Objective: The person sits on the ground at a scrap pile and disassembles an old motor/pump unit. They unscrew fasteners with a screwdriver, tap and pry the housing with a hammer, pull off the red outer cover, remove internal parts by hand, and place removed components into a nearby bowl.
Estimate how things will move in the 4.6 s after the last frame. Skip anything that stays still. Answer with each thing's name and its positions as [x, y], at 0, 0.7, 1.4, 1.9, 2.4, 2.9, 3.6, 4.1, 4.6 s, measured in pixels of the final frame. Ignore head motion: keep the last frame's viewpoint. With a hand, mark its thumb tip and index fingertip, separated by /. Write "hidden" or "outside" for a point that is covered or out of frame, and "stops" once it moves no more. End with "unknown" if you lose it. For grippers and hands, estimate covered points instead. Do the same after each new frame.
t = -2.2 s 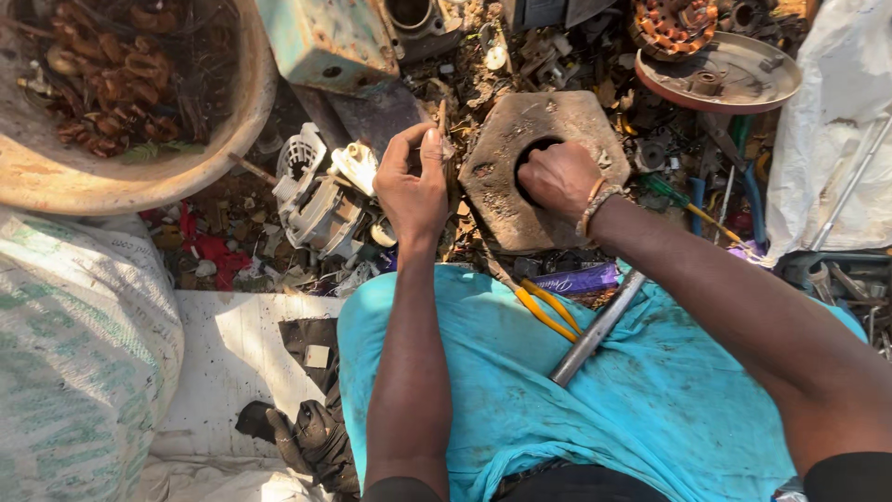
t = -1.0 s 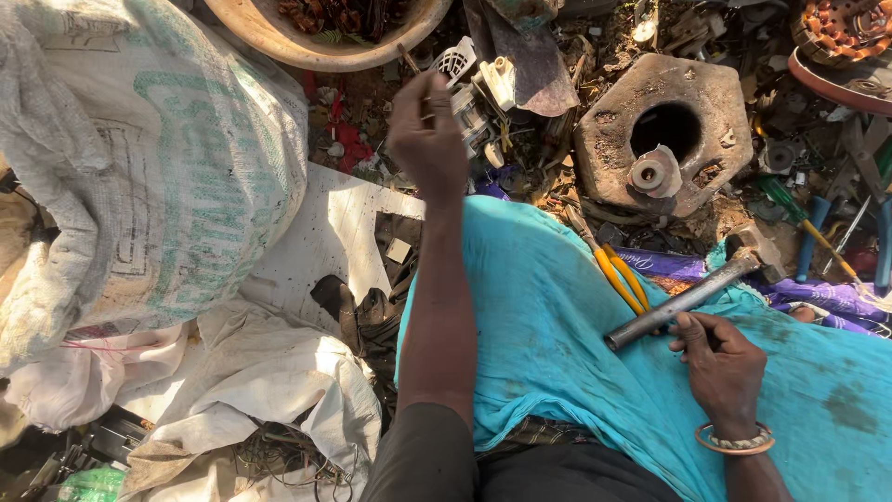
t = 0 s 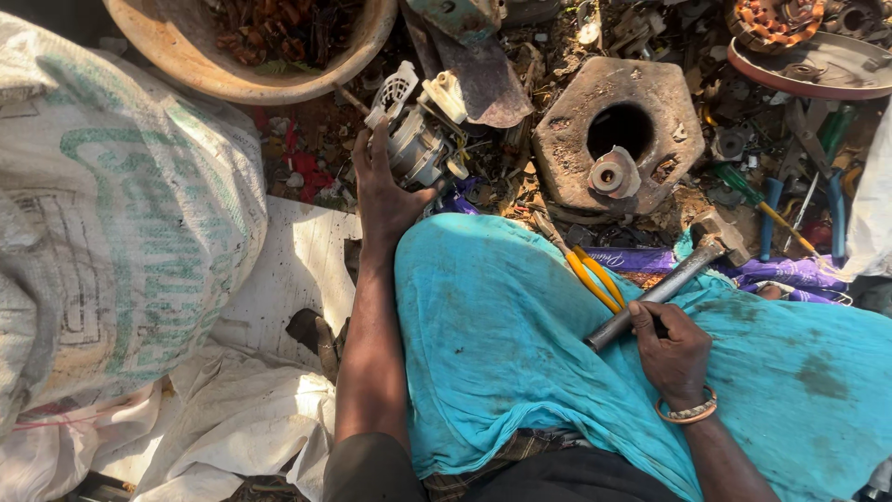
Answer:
small electric motor: [418, 137] [529, 45] stops
steel-handled hammer: [666, 287] [666, 287] [666, 287] [666, 287] [666, 287] [666, 287] [675, 303] [739, 295] [761, 222]
flat steel chisel: hidden [426, 155] [426, 148] [371, 183] [645, 193] [578, 130] [608, 140] [638, 143] [649, 144]
left hand: [442, 187]/[380, 118] [406, 80]/[396, 72] [437, 185]/[420, 156] [320, 178]/[303, 155] [577, 235]/[570, 179] [592, 161]/[583, 132] [613, 166]/[618, 124] [630, 168]/[623, 146] [640, 167]/[646, 150]
right hand: [631, 307]/[637, 305] [632, 306]/[637, 306] [630, 305]/[634, 306] [630, 304]/[634, 304] [676, 198]/[648, 180] [617, 199]/[648, 153] [686, 242]/[690, 243] [724, 297]/[724, 290] [754, 251]/[793, 191]

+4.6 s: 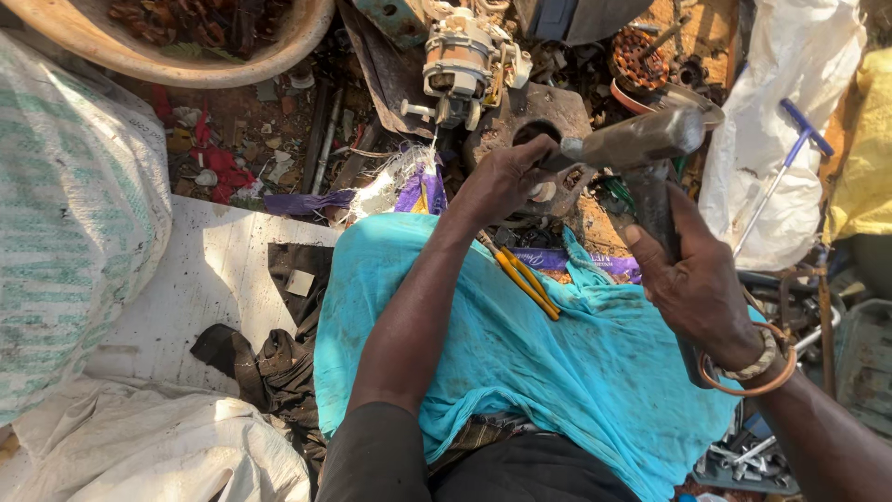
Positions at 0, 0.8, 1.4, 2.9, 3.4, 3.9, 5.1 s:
steel-handled hammer: [655, 209] [793, 293] [775, 193] [673, 247] [591, 256] [560, 278] [560, 278]
flat steel chisel: [560, 155] [564, 156] [555, 166] [508, 145] [472, 135] [496, 139] [359, 118]
broken metal end cap: [544, 191] [544, 191] [544, 191] [540, 161] [550, 165] [544, 205] hidden
left hand: [552, 176]/[556, 162] [551, 177]/[555, 158] [541, 189]/[542, 169] [518, 162]/[514, 130] [472, 131]/[470, 121] [494, 128]/[496, 116] [350, 105]/[346, 100]
right hand: [647, 237]/[668, 190] [791, 248]/[837, 180] [682, 222]/[723, 187] [647, 257]/[648, 249] [575, 227]/[607, 198] [540, 215]/[560, 199] [605, 275]/[613, 250]

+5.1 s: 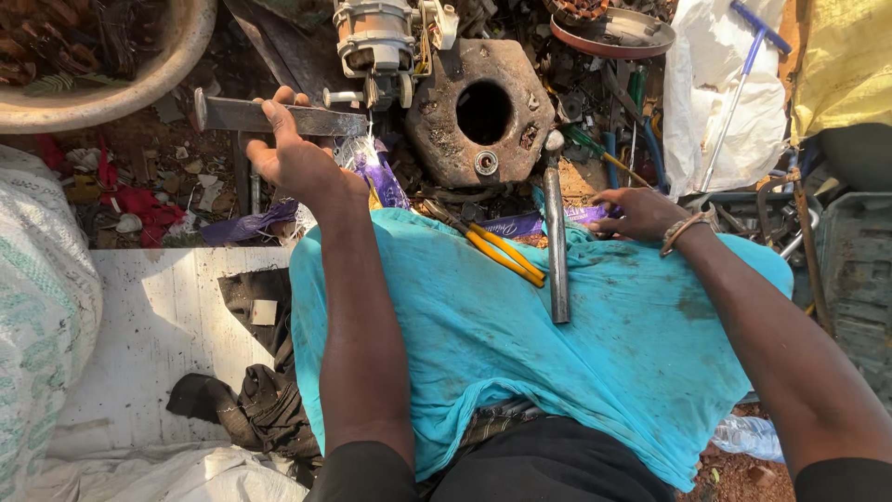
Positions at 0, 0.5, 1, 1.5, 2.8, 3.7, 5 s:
flat steel chisel: [279, 119] [275, 131] [145, 163] [245, 166] [292, 167] stops
left hand: [263, 105]/[260, 100] [267, 110]/[273, 105] [175, 153]/[149, 146] [265, 158]/[253, 151] [260, 156]/[236, 136] [276, 137]/[268, 123] [305, 142]/[271, 122]
right hand: [582, 226]/[586, 197] [672, 239]/[679, 234] [531, 192]/[544, 167] [493, 155]/[515, 124] [700, 286]/[707, 289] [685, 306]/[683, 312] [548, 265]/[552, 257]

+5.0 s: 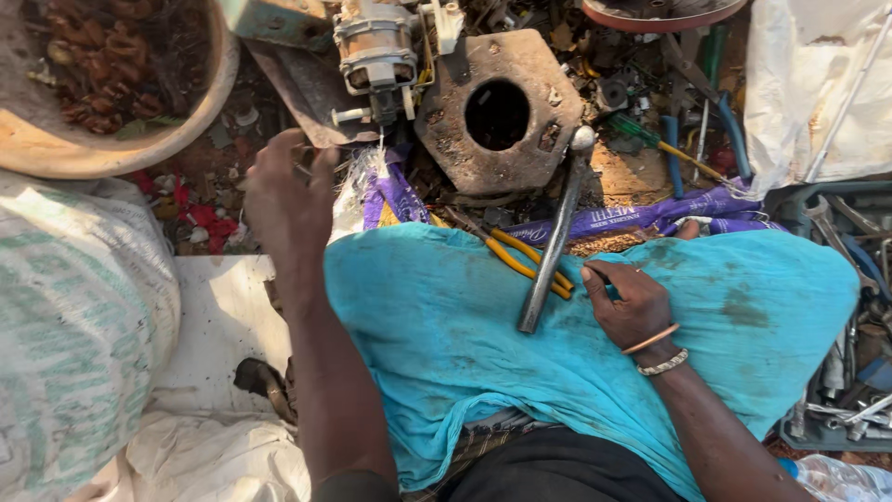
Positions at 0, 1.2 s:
round red cover: [662, 10] [542, 115]
left hand: [328, 159]/[296, 143] [411, 105]/[406, 99]
right hand: [582, 274]/[588, 264] [585, 142]/[597, 102]

